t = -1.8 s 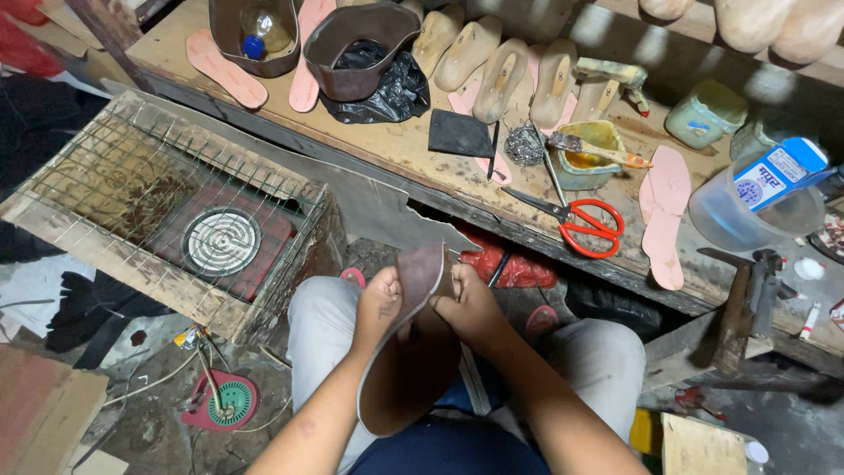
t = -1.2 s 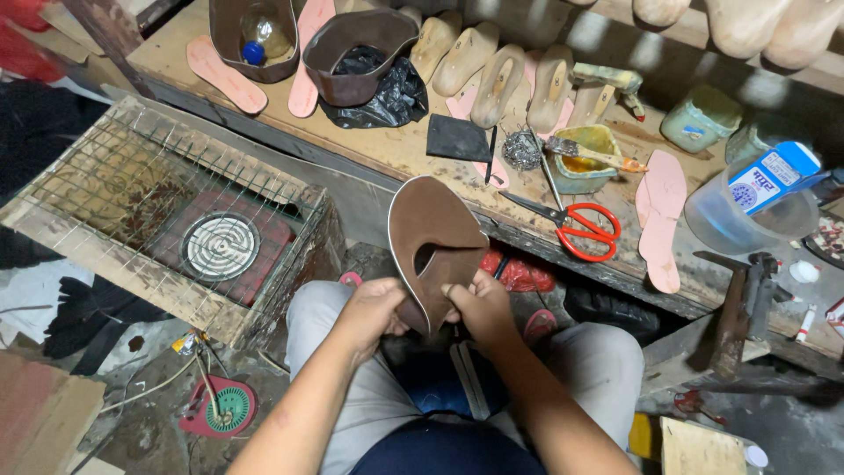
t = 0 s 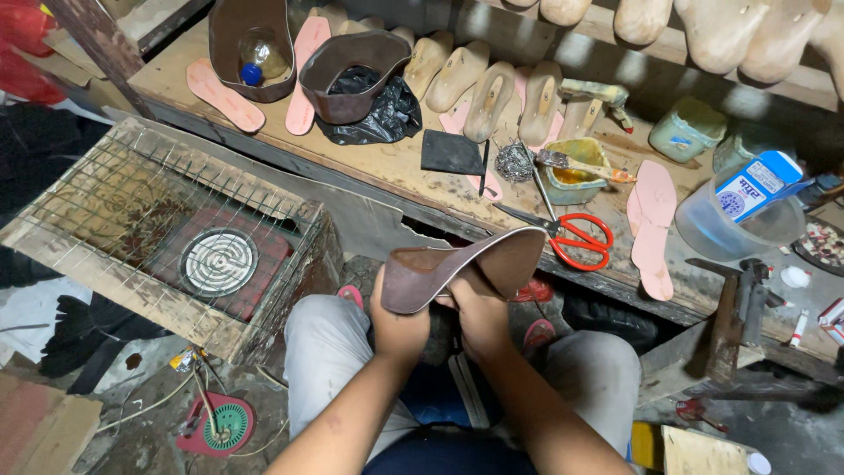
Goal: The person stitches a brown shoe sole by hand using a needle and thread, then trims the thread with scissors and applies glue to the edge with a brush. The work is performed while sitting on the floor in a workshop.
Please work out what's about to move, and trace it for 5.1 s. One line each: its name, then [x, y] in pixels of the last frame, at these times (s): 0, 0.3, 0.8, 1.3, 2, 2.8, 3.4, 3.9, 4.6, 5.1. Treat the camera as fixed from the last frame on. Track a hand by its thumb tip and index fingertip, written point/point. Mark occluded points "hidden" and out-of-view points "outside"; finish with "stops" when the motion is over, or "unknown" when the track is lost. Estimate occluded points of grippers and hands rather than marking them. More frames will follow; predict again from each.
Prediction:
brown leather shoe upper: [459, 261] [462, 266] [453, 256] [460, 240] [498, 267] [415, 293] [414, 383] [411, 389] [413, 395] [394, 384]
left hand: [425, 278]/[419, 260] [427, 285]/[413, 258] [431, 274]/[431, 262] [425, 268]/[419, 253] [427, 296]/[431, 256] [435, 312]/[446, 286] [429, 302]/[430, 287] [426, 300]/[422, 287] [420, 314]/[419, 302] [413, 302]/[415, 280]
right hand: [451, 279]/[447, 269] [465, 274]/[461, 260] [460, 276]/[465, 262] [457, 266]/[460, 251] [482, 258]/[480, 250] [441, 292]/[436, 277] [430, 311]/[433, 295] [430, 322]/[436, 306] [433, 310]/[437, 306] [441, 317]/[439, 291]

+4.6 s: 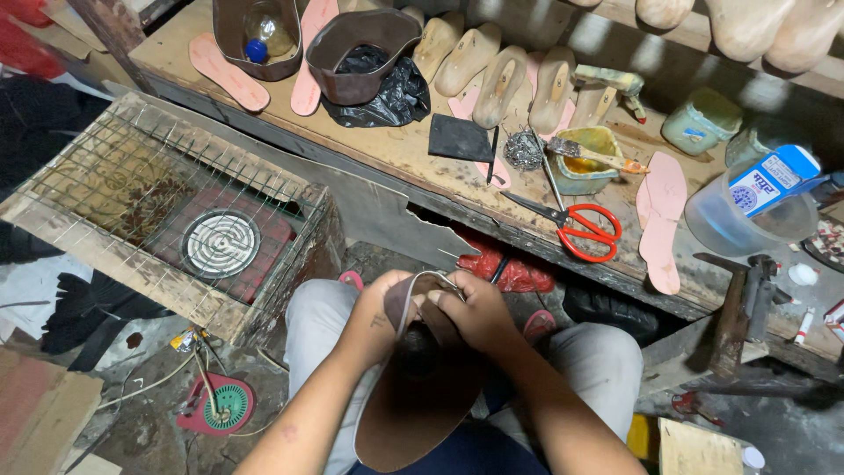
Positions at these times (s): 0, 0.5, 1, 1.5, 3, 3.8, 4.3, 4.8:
brown leather shoe upper: [415, 383] [397, 371] [394, 375] [367, 357] [369, 358] [366, 355] [368, 353] [376, 356]
left hand: [424, 302]/[424, 290] [418, 290]/[421, 267] [407, 285]/[399, 267] [434, 293]/[428, 278] [439, 295]/[426, 294] [417, 308]/[417, 304] [418, 305]/[414, 286] [437, 292]/[425, 265]
right hand: [438, 299]/[441, 295] [445, 306]/[444, 279] [445, 301]/[441, 279] [435, 311]/[428, 274] [445, 297]/[438, 297] [448, 292]/[443, 298] [444, 305]/[434, 292] [435, 311]/[432, 289]

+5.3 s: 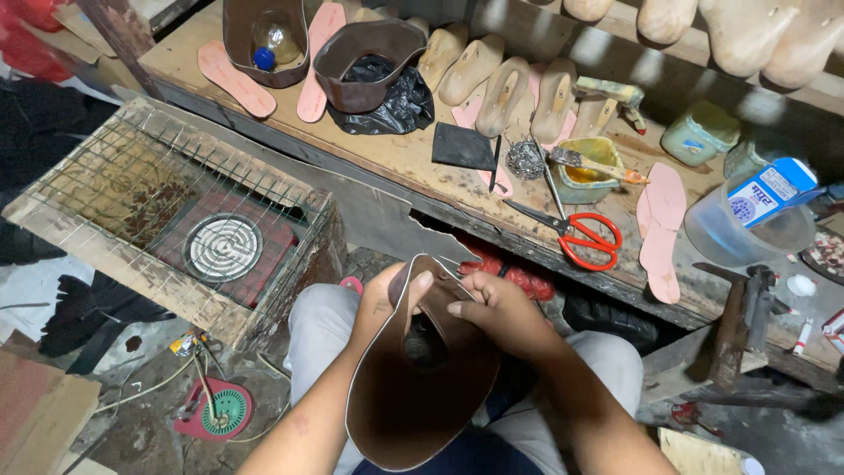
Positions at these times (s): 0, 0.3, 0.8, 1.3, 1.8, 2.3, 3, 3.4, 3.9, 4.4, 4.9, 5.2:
brown leather shoe upper: [419, 376] [417, 380] [419, 383] [363, 351] [371, 363] [372, 361] [391, 365] [408, 354] [429, 373] [409, 376] [414, 377] [419, 365]
left hand: [428, 278]/[438, 278] [432, 282]/[436, 278] [439, 309]/[442, 290] [425, 296]/[420, 277] [447, 320]/[443, 301] [423, 309]/[425, 311] [429, 323]/[427, 313] [426, 297]/[430, 289] [442, 307]/[446, 293] [428, 293]/[443, 284] [443, 305]/[455, 283] [425, 287]/[433, 258]

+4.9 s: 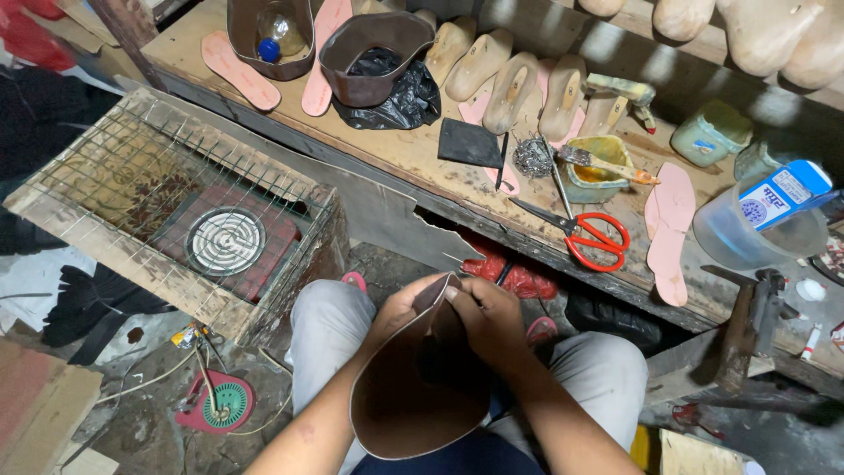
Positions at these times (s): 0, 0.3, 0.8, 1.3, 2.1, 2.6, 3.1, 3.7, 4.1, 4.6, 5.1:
brown leather shoe upper: [417, 376] [422, 364] [431, 380] [436, 376] [426, 380] [430, 374] [436, 362] [443, 360] [438, 367] [419, 364] [419, 345]
left hand: [448, 304]/[460, 282] [430, 286]/[438, 257] [437, 287]/[433, 276] [433, 279]/[430, 273] [443, 305]/[446, 271] [438, 288]/[438, 269] [425, 272]/[422, 256] [431, 290]/[424, 276] [432, 296]/[420, 284] [434, 280]/[425, 267] [437, 268]/[432, 253]
right hand: [452, 294]/[453, 293] [446, 306]/[449, 288] [446, 291]/[454, 289] [448, 302]/[451, 291] [449, 292]/[449, 282] [452, 290]/[454, 279] [455, 300]/[456, 289] [449, 299]/[453, 289] [448, 300]/[452, 294] [449, 296]/[461, 277] [451, 303]/[450, 290]

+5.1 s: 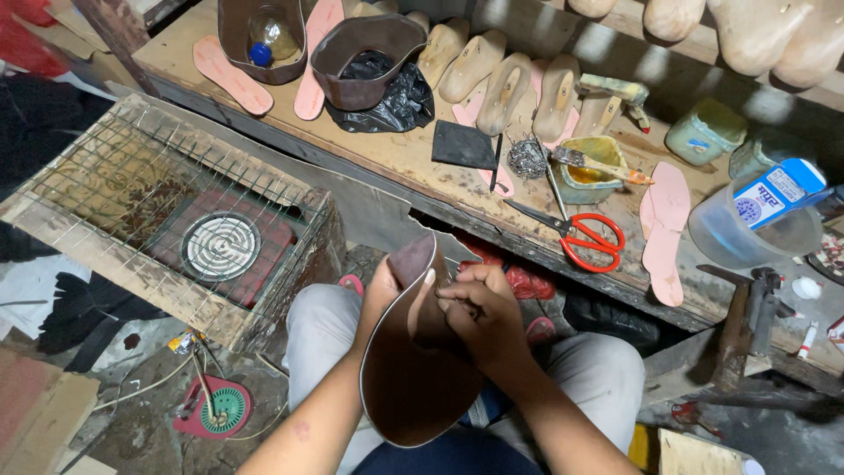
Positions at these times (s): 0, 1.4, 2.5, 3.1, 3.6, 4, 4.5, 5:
brown leather shoe upper: [415, 350] [413, 366] [397, 349] [385, 348] [418, 377] [434, 302] [412, 276] [406, 268]
red-handled scissors: [567, 228] [567, 228] [567, 228] [567, 228] [567, 228] [567, 228] [567, 230] [508, 300]
left hand: [432, 271]/[427, 257] [448, 297]/[447, 264] [437, 322]/[429, 292] [417, 296]/[421, 288] [434, 294]/[441, 281] [418, 274]/[435, 267] [423, 285]/[415, 255] [424, 291]/[420, 255]
right hand: [447, 307]/[446, 293] [464, 298]/[463, 298] [448, 297]/[447, 290] [451, 298]/[445, 297] [459, 284]/[459, 276] [470, 294]/[466, 265] [589, 253]/[595, 232] [501, 327]/[497, 308]

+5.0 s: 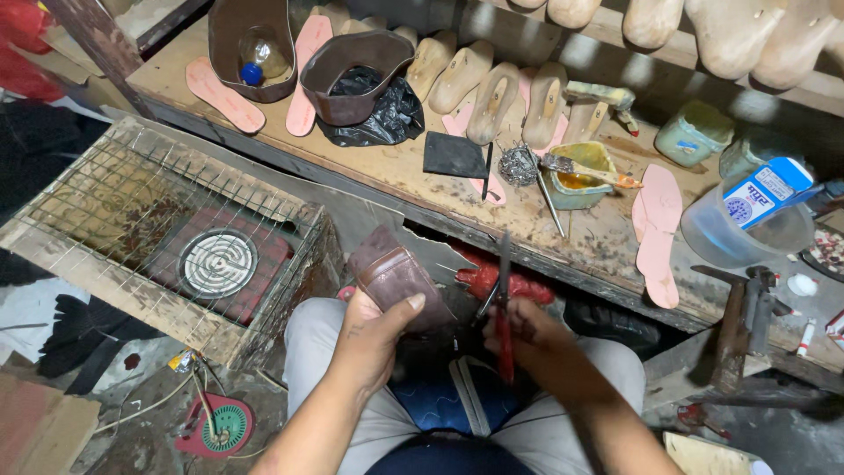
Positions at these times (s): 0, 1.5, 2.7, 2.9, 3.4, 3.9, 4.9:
brown leather shoe upper: [400, 280] [398, 285] [400, 282] [407, 288] [410, 291] [413, 297] [412, 299]
red-handled scissors: [504, 307] [468, 364] [463, 361] stops
left hand: [417, 303]/[414, 267] [417, 304]/[410, 264] [389, 285]/[394, 251] [403, 292]/[402, 253] [404, 294]/[409, 258] [414, 304]/[416, 264] [418, 303]/[421, 268]
right hand: [498, 335]/[494, 316] [478, 382]/[464, 388] [479, 384]/[464, 396] [469, 389]/[460, 388] [472, 393]/[465, 392] [473, 378]/[457, 387] [459, 384]/[455, 385]

